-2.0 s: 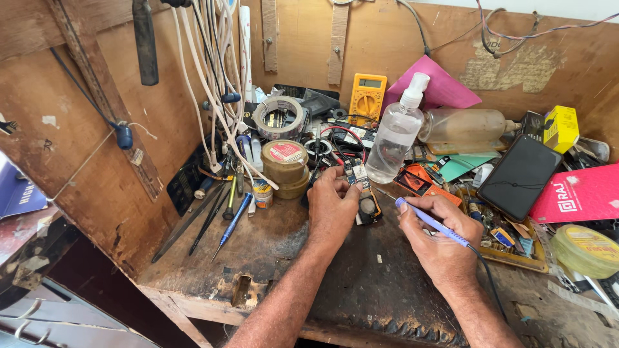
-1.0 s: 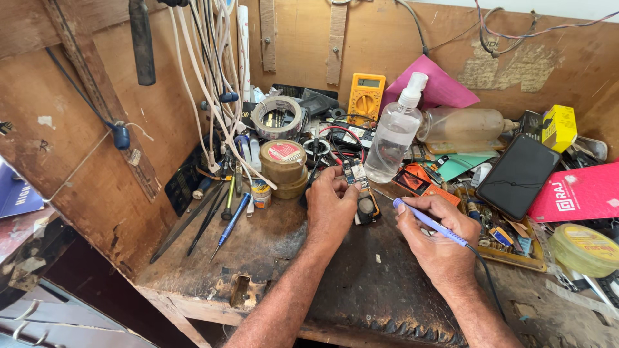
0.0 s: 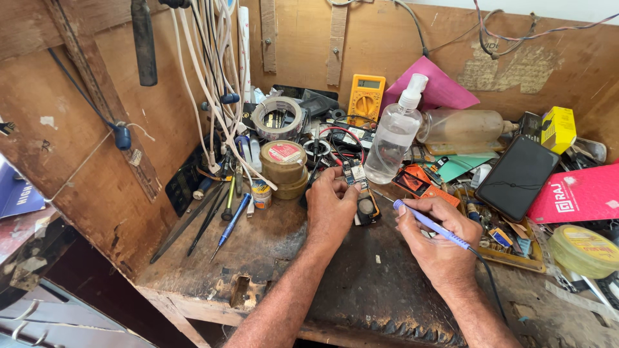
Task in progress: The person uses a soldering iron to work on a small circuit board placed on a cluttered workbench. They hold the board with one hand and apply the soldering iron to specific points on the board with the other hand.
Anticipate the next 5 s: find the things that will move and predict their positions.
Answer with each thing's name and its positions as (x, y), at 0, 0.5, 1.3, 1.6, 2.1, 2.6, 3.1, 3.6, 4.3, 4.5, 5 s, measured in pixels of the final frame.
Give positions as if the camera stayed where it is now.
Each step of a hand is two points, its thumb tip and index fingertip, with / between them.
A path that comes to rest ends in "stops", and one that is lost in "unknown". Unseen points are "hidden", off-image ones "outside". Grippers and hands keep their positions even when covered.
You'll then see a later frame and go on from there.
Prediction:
blue-handled soldering iron: (426, 221) (425, 220) (426, 220) (427, 219) (426, 219) (433, 221) (562, 237) outside outside outside outside
right hand: (403, 209)/(405, 204) (402, 208)/(405, 203) (402, 208)/(406, 203) (403, 208)/(407, 203) (406, 208)/(407, 202) (412, 211)/(415, 206) (528, 224)/(536, 218) outside outside outside outside

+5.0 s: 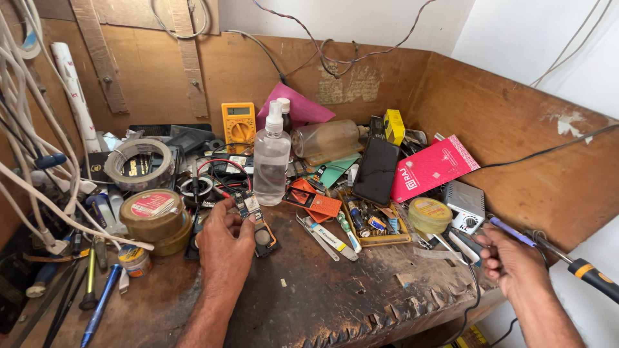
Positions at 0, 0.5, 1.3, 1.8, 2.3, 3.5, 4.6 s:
small phone circuit board: (255, 223) (256, 224) (257, 220) (252, 219) (258, 223) (269, 234) (265, 239)
left hand: (252, 218)/(234, 201) (252, 217)/(234, 201) (251, 215)/(234, 197) (246, 215)/(224, 197) (250, 217)/(235, 196) (242, 214)/(245, 211) (263, 259)/(240, 218)
right hand: (490, 229)/(491, 237) (472, 222)/(465, 233) (480, 220)/(467, 224) (266, 251)/(286, 212) (271, 256)/(276, 221) (297, 246)/(285, 215) (293, 244)/(285, 222)

